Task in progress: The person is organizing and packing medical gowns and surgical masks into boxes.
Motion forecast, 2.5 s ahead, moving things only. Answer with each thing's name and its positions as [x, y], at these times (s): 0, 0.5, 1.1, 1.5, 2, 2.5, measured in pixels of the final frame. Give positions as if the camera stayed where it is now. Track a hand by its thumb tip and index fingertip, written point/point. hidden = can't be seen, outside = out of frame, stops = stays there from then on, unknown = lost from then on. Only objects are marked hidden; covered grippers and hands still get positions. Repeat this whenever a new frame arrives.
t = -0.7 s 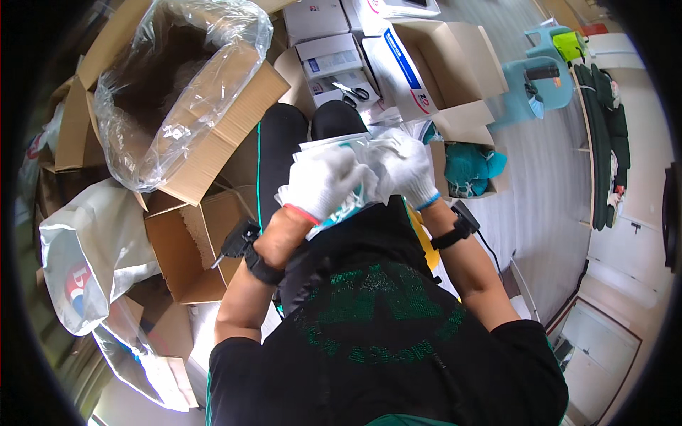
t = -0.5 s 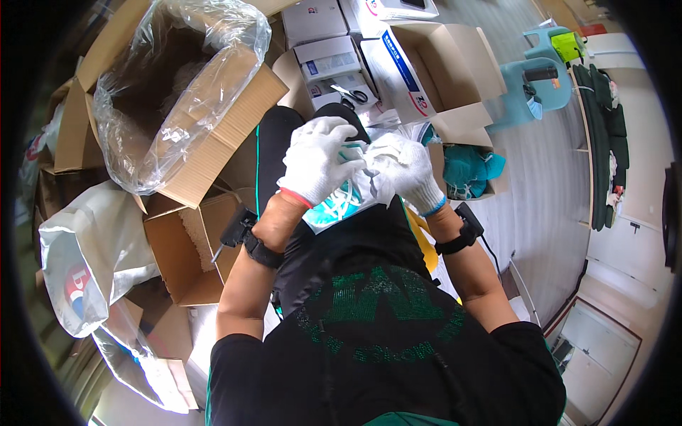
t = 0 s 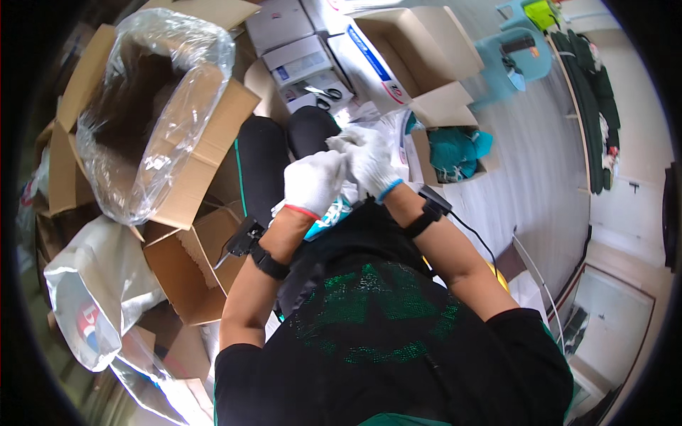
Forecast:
teal mask in white packet: [346, 183] [314, 148] [325, 133] [312, 129] [322, 154] [326, 172]
stack of packaged teal masks: [328, 217] [330, 192] [300, 199] [301, 171] [342, 216] [342, 216]
crumpled white wrapper scraps: [346, 149] [361, 121] [348, 153] [355, 138] [350, 146] [347, 137]
left hand: [346, 162]/[335, 170] [359, 206]/[357, 210] [326, 141]/[323, 129] [366, 182]/[348, 188] [333, 123]/[324, 112] [361, 179]/[342, 187]
right hand: [331, 144]/[332, 143] [352, 120]/[345, 125] [343, 116]/[337, 117] [348, 112]/[343, 116] [342, 116]/[338, 120] [349, 112]/[341, 126]

